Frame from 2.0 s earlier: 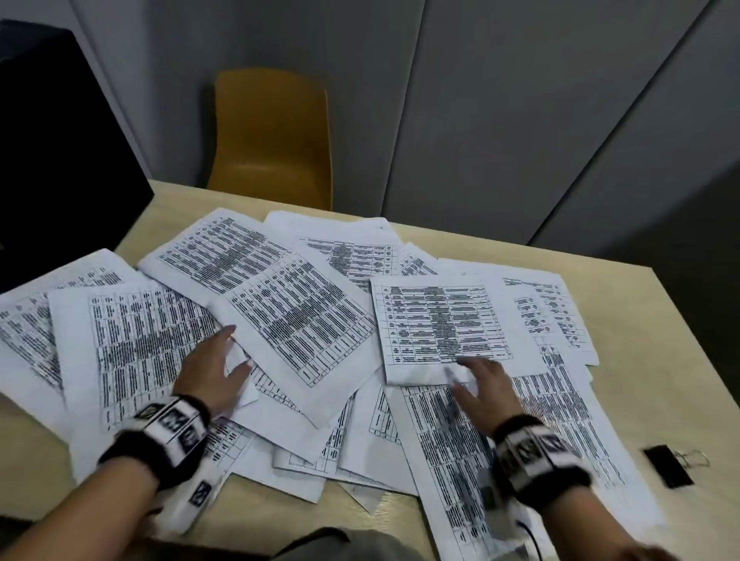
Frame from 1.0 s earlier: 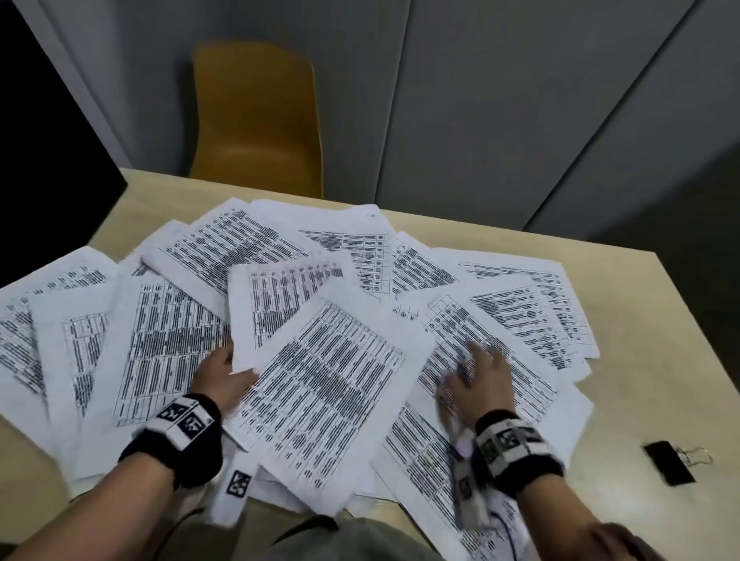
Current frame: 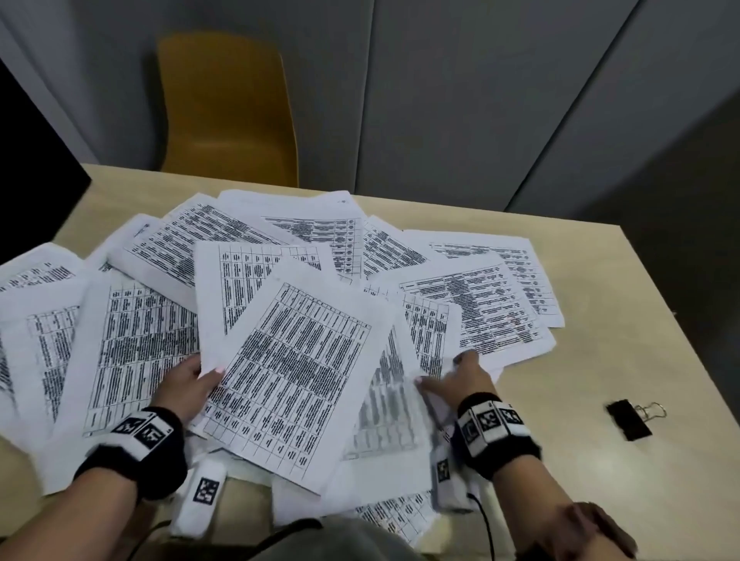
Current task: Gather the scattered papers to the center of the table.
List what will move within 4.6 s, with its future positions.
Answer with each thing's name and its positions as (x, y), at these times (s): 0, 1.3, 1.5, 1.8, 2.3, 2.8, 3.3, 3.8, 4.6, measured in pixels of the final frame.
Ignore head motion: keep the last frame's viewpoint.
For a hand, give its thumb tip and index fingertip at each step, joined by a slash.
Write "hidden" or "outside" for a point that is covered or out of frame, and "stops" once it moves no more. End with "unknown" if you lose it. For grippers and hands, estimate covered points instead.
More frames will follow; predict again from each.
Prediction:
printed sheet topping a bunch of papers: (295, 376) (356, 383) (364, 379) (381, 368) (377, 376) (368, 383) (351, 385) (357, 386) (350, 390)
printed paper sheet: (194, 245) (194, 245) (194, 245) (251, 288) (257, 296) (267, 288) (299, 306) hidden hidden
printed paper sheet: (139, 349) (139, 349) (133, 355) (143, 372) (215, 408) hidden hidden hidden hidden
printed paper sheet: (44, 353) (44, 353) (44, 353) (44, 353) (116, 338) (139, 357) (139, 357) (181, 354) (247, 336)
left hand: (224, 367)/(222, 352) (261, 336)/(249, 323) (260, 344)/(244, 313) (263, 411)/(264, 373) (207, 370)/(137, 339) (257, 338)/(237, 335) (263, 346)/(267, 334) (156, 377)/(107, 357) (257, 357)/(266, 354)
right hand: (417, 378)/(455, 366) (396, 392)/(409, 388) (402, 391)/(417, 388) (420, 382)/(434, 381) (418, 385)/(430, 383) (411, 392)/(423, 387) (394, 393)/(404, 389) (398, 397)/(408, 386) (390, 394)/(407, 396)

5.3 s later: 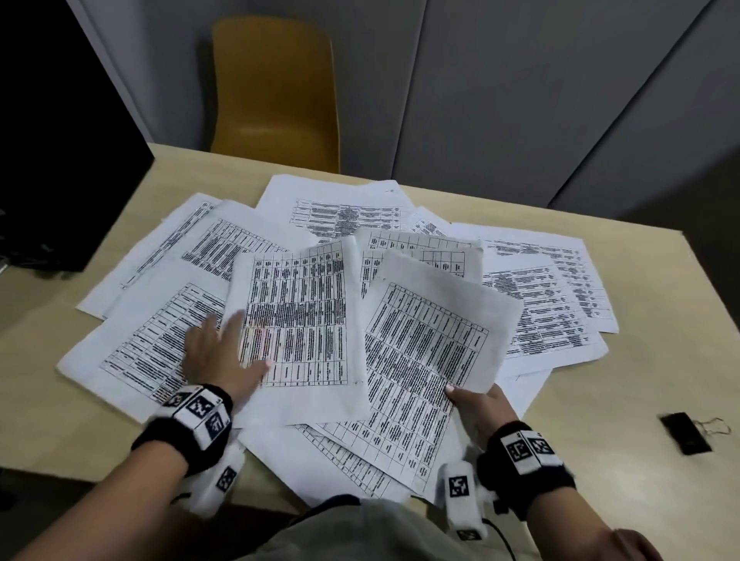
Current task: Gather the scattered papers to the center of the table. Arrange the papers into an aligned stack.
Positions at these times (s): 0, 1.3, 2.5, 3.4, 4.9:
printed sheet topping a bunch of papers: (416, 370) (330, 365) (330, 364) (334, 360) (330, 381)
left hand: (270, 364)/(241, 312) (278, 371)/(271, 355) (275, 371)/(277, 353) (285, 370)/(279, 357) (284, 366)/(278, 357)
right hand: (450, 387)/(469, 394) (544, 334)/(603, 356) (468, 369)/(484, 370) (541, 384)/(538, 386) (546, 331)/(553, 339)

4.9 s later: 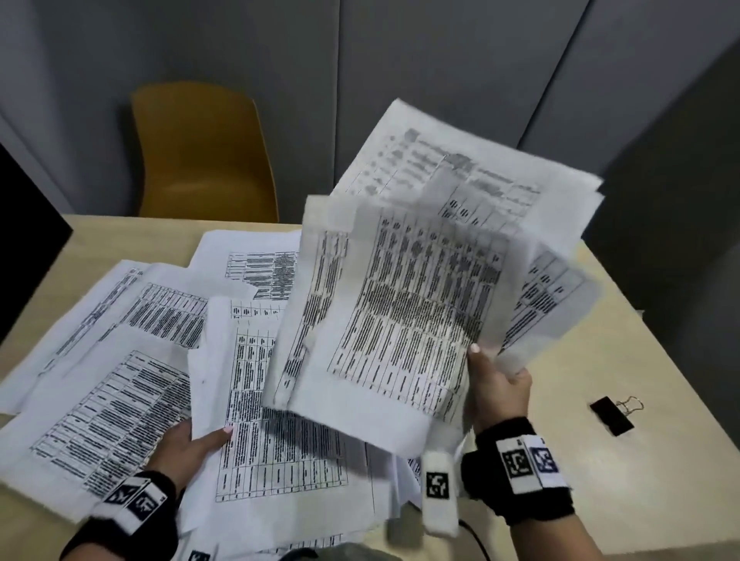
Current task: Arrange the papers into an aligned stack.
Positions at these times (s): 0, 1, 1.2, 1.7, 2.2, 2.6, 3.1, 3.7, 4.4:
printed sheet topping a bunch of papers: (283, 434) (294, 425) (290, 427) (287, 421) (286, 422) (282, 416) (286, 422) (279, 421) (280, 423)
left hand: (231, 427)/(225, 418) (238, 445)/(227, 424) (237, 443)/(226, 420) (236, 440)/(223, 420) (228, 444)/(222, 426) (224, 443)/(221, 423) (233, 433)/(221, 417) (230, 434)/(216, 421) (227, 437)/(214, 423)
right hand: (472, 347)/(479, 353) (388, 367)/(399, 360) (389, 330)/(401, 309) (415, 354)/(421, 359) (411, 343)/(412, 337) (402, 371)/(418, 364) (367, 380)/(368, 376) (425, 370)/(463, 347) (418, 344)/(421, 350)

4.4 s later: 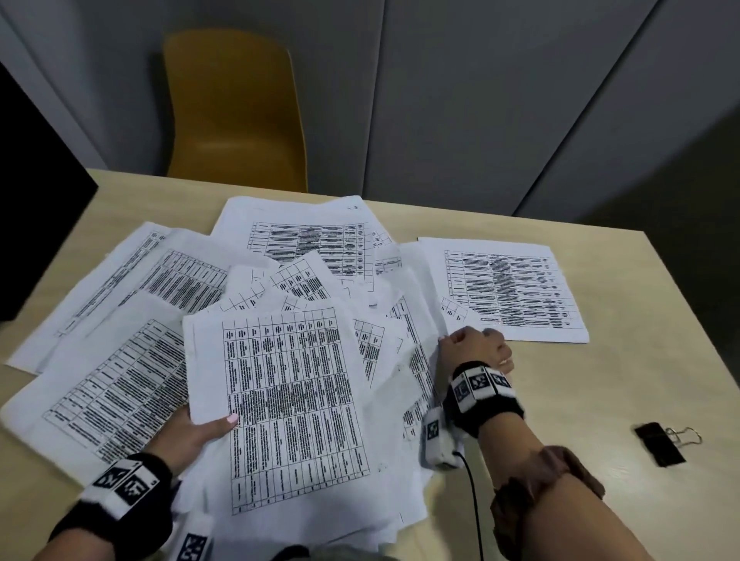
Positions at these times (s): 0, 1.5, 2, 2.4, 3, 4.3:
printed paper sheet: (505, 289) (505, 289) (505, 289) (505, 289) (505, 289) (471, 337)
left hand: (238, 419)/(226, 400) (237, 420)/(229, 402) (237, 420)/(231, 402) (238, 421)/(231, 404) (250, 399)/(230, 393) (234, 414)/(225, 395)
right hand: (445, 340)/(448, 346) (424, 385)/(440, 396) (552, 368)/(547, 373) (552, 339)/(558, 342) (377, 397)/(392, 385) (460, 381)/(465, 361)

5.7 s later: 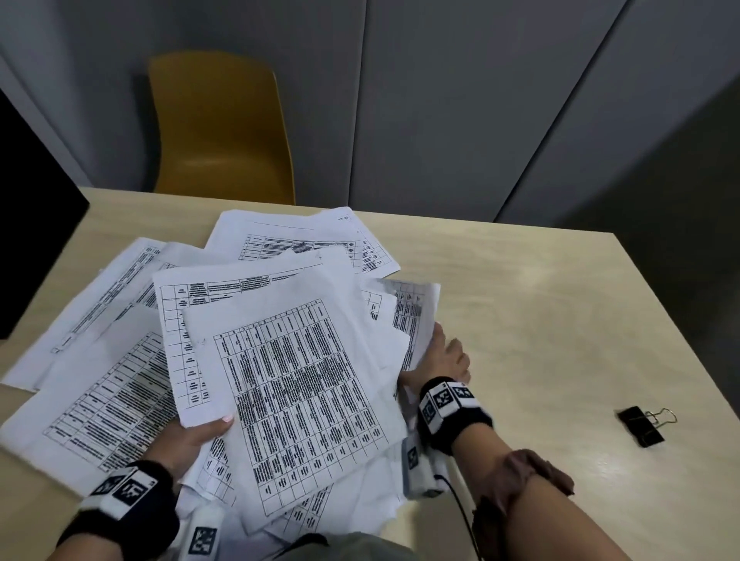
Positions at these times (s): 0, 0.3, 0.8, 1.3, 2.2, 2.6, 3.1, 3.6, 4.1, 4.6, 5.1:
printed sheet topping a bunch of papers: (295, 397) (298, 399) (297, 399) (300, 398) (307, 404) (378, 375) (400, 378) (401, 376) (399, 367) (396, 371) (397, 377)
printed paper sheet: (110, 403) (110, 403) (110, 403) (110, 403) (110, 403) (110, 403) (178, 421) (218, 439) (219, 416) (232, 420) (232, 420)
printed paper sheet: (405, 324) (409, 328) (408, 333) (426, 344) (444, 316) (421, 335) (436, 345) (436, 343) (428, 343) stops
bunch of printed sheets: (116, 301) (116, 301) (116, 301) (116, 301) (116, 301) (116, 301) (116, 301) (116, 301) (92, 309) (125, 327) (139, 345)
left hand: (235, 420)/(227, 399) (235, 417)/(226, 398) (237, 420)/(228, 404) (239, 422)/(232, 411) (273, 405)/(260, 393) (285, 401)/(296, 399) (172, 396)/(124, 371) (228, 388)/(199, 344) (233, 401)/(195, 362) (195, 372)/(146, 353) (191, 380)/(129, 366)
right hand: (396, 368)/(435, 326) (403, 369)/(432, 351) (406, 381)/(430, 354) (413, 400)/(417, 386) (469, 371)/(472, 369) (422, 406)/(422, 405) (434, 413)/(438, 413) (436, 414)/(433, 421) (437, 414)/(431, 413) stops

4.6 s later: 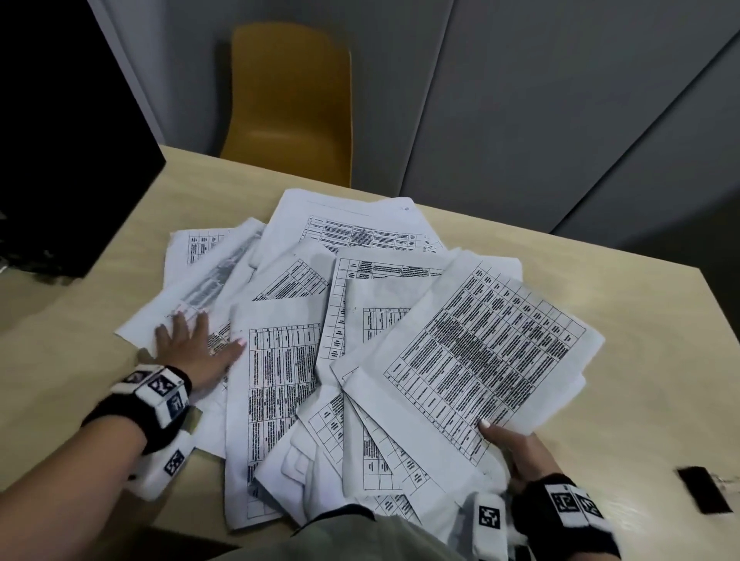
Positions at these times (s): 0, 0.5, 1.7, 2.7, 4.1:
printed sheet topping a bunch of papers: (439, 376) (439, 383) (432, 383) (426, 387) (447, 399)
printed paper sheet: (480, 356) (479, 358) (469, 362) (470, 365) (494, 365)
bunch of printed sheets: (214, 295) (223, 312) (255, 309) (214, 282) (379, 378)
left hand: (243, 340)/(200, 312) (238, 347)/(184, 322) (233, 342)/(230, 343) (176, 304)/(188, 298) (282, 325)/(279, 314)
right hand: (475, 429)/(469, 428) (474, 432)/(469, 426) (465, 429)/(475, 423) (458, 427)/(477, 430) (461, 433)/(477, 432)

